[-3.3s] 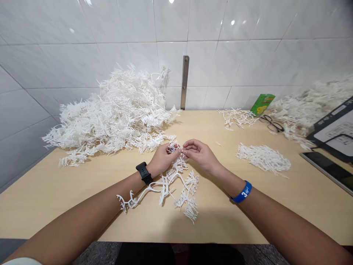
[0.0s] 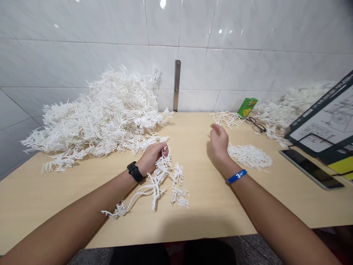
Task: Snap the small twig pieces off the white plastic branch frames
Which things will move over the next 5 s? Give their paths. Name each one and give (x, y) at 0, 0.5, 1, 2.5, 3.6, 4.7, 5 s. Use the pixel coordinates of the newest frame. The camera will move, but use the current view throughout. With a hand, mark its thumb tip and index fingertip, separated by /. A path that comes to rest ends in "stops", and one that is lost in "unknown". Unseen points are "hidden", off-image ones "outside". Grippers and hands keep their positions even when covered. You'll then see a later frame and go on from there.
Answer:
white plastic branch frame: (160, 179) (164, 179) (164, 177) (167, 180) (165, 177) stops
left hand: (168, 143)/(164, 152) (172, 145)/(173, 154) (179, 154)/(176, 152) (171, 160)/(177, 159) (177, 152)/(174, 156) (175, 156)/(175, 157) (174, 154)/(174, 155)
right hand: (210, 131)/(205, 128) (174, 158)/(174, 161) (176, 154)/(177, 153) (178, 158)/(183, 162) (179, 151)/(177, 153) (178, 154)/(175, 156) (177, 154)/(173, 155)

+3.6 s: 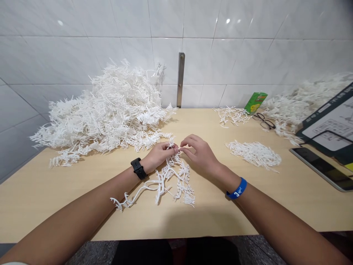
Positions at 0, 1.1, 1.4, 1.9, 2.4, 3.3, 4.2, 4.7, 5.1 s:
left hand: (181, 149)/(178, 153) (178, 153)/(178, 154) (177, 151)/(177, 152) (177, 153)/(177, 153) (179, 150)/(176, 153) (181, 144)/(186, 147) (180, 149)/(179, 149) stops
right hand: (182, 148)/(180, 150) (181, 151)/(179, 153) (180, 151)/(176, 152) (179, 151)/(179, 153) (185, 150)/(182, 153) (176, 152)/(174, 154) (183, 148)/(179, 150) (183, 148)/(179, 151) (182, 147)/(182, 149)

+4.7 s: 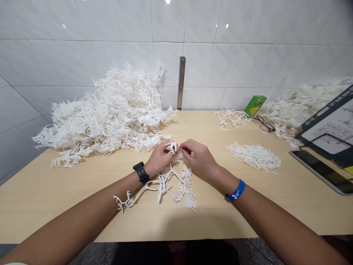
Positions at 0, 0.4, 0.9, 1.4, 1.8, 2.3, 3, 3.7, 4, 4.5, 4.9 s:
left hand: (180, 150)/(177, 153) (176, 152)/(177, 151) (173, 155)/(179, 152) (180, 150)/(178, 154) (180, 149)/(177, 154) (180, 151)/(177, 153) (180, 151)/(178, 156) (182, 151)/(178, 155) (180, 148)/(177, 153) (182, 149)/(177, 153) (183, 150)/(179, 153)
right hand: (184, 150)/(180, 153) (183, 149)/(182, 151) (181, 151)/(186, 158) (183, 152)/(178, 153) (180, 151)/(180, 148) (179, 152)/(181, 153) (181, 151)/(180, 153) (182, 152)/(180, 155) (187, 148)/(185, 150) (193, 147)/(191, 150) (182, 152)/(182, 155)

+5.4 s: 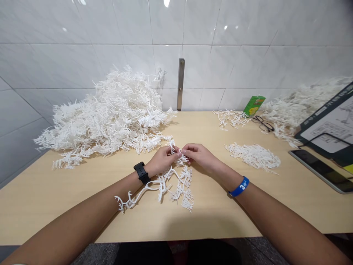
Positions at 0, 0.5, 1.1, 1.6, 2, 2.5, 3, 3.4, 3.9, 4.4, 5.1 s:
right hand: (180, 151)/(183, 156) (180, 152)/(182, 156) (186, 148)/(187, 152) (185, 151)/(185, 155) (180, 153)/(182, 157) (180, 152)/(182, 155) (180, 151)/(183, 156) (181, 153)/(180, 157) (181, 153)/(189, 161) (179, 155)/(188, 165) (182, 151)/(181, 153)

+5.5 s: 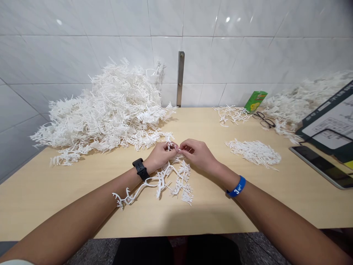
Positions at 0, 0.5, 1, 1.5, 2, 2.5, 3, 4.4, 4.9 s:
right hand: (180, 151)/(180, 153) (180, 151)/(180, 154) (190, 143)/(190, 145) (181, 150)/(179, 153) (182, 149)/(181, 150) (182, 149)/(180, 149) (182, 150)/(181, 150) (182, 150)/(178, 151) (193, 143)/(190, 145)

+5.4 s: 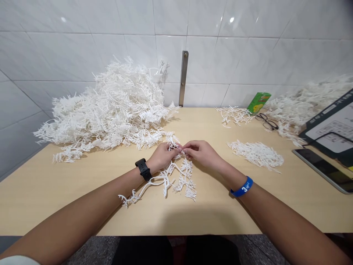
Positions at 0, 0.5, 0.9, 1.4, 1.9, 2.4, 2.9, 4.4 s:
left hand: (184, 149)/(183, 151) (184, 150)/(184, 151) (184, 148)/(184, 153) (183, 148)/(182, 152) (181, 152)/(182, 157) (180, 151)/(181, 154) (183, 148)/(182, 151) (173, 134)/(184, 142)
right hand: (183, 150)/(181, 154) (185, 148)/(184, 151) (186, 148)/(184, 151) (185, 148)/(184, 152) (186, 150)/(183, 154) (189, 144)/(186, 149) (188, 145)/(185, 149) (179, 153)/(180, 158)

